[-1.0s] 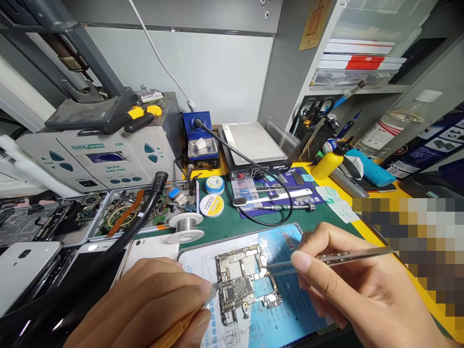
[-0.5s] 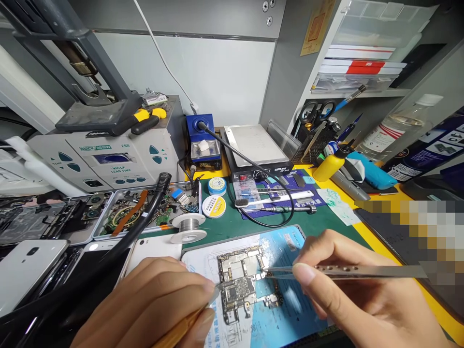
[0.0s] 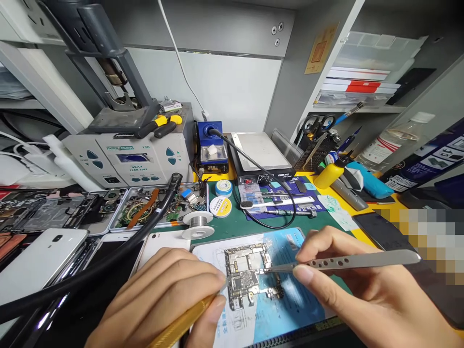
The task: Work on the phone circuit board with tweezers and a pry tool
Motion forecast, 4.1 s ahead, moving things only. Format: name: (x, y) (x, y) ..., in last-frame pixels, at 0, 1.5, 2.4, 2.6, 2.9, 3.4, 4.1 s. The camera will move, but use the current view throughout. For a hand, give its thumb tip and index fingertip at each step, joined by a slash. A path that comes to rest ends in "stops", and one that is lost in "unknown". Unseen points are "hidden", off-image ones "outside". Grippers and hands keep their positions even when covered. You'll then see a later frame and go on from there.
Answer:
silver metal tweezers: (335, 262) (289, 286) (292, 250) (294, 247) (304, 247) (308, 247) (305, 243)
gold-handled pry tool: hidden (162, 282) (143, 278) (146, 278) (152, 280) (149, 288) (157, 298)
right hand: (296, 263)/(301, 271) (271, 240)/(301, 275) (263, 229)/(286, 254) (267, 226)/(282, 246) (279, 218)/(296, 242) (291, 208)/(306, 237) (288, 199)/(308, 236)

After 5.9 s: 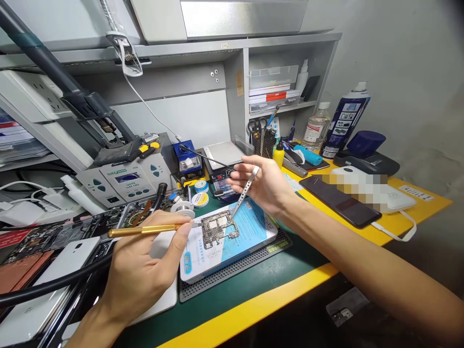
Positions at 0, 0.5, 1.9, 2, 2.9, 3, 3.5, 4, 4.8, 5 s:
silver metal tweezers: (245, 191) (246, 192) (247, 195) (246, 195) (247, 195) (246, 195) (247, 193) (238, 194) (212, 213) (209, 212)
gold-handled pry tool: (150, 229) (151, 229) (154, 230) (154, 230) (156, 229) (155, 229) (163, 229) (164, 226) stops
right hand: (241, 158)/(239, 169) (244, 160)/(241, 167) (250, 159)/(248, 164) (250, 158)/(248, 164) (251, 160)/(249, 164) (251, 160)/(249, 164) (250, 161)/(250, 162) (235, 160)/(234, 167) (176, 174)/(197, 190) (174, 183)/(194, 196)

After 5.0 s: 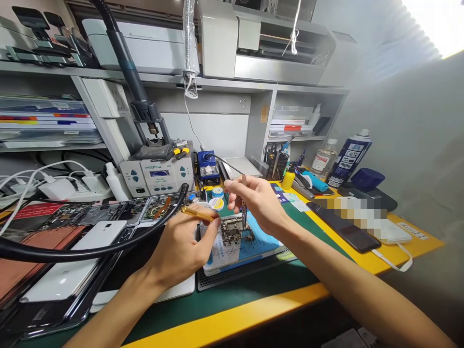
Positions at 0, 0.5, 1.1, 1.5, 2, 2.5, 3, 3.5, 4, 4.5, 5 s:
silver metal tweezers: (244, 209) (243, 203) (244, 202) (242, 203) (240, 207) (239, 212) (234, 209) (233, 210) (233, 211) (235, 212) (244, 206)
right hand: (222, 181)/(231, 195) (222, 194)/(229, 201) (225, 196)/(228, 194) (232, 189)/(229, 193) (230, 187)/(230, 195) (227, 199)/(228, 194) (222, 212)/(225, 201) (219, 214)/(222, 204) (219, 213)/(221, 206) (218, 215)/(222, 210) (236, 211)/(235, 205)

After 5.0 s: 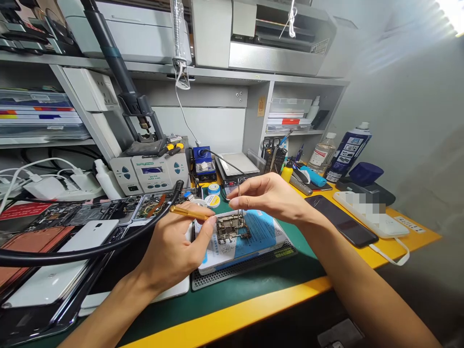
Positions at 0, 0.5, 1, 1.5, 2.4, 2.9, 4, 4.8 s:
silver metal tweezers: (239, 203) (239, 203) (246, 195) (244, 195) stops
right hand: (230, 208)/(230, 203) (229, 200)/(241, 208) (233, 190)/(253, 204) (231, 192)/(248, 204) (231, 193)/(248, 205) (231, 196)/(250, 205) stops

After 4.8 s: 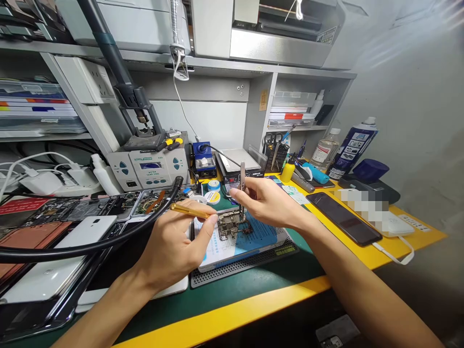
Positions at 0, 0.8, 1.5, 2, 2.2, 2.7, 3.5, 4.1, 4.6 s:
silver metal tweezers: (242, 192) (240, 191) (230, 202) (229, 194) (222, 193) (234, 183) (267, 181) (261, 189) (258, 191)
gold-handled pry tool: (192, 211) (192, 210) (190, 209) (183, 201) (184, 199) (185, 199) (186, 207) stops
left hand: (213, 219)/(215, 218) (213, 218)/(216, 218) (211, 215)/(212, 215) (207, 208)/(201, 205) (205, 207)/(200, 200) (206, 206)/(201, 200) (212, 216)/(215, 214) (216, 220)/(221, 218) (219, 219)/(220, 217)
right hand: (230, 191)/(253, 200) (230, 190)/(252, 199) (229, 192)/(239, 200) (225, 190)/(226, 186) (212, 192)/(213, 185) (222, 178)/(224, 172) (254, 190)/(263, 202) (248, 201)/(254, 212) (244, 204)/(254, 212)

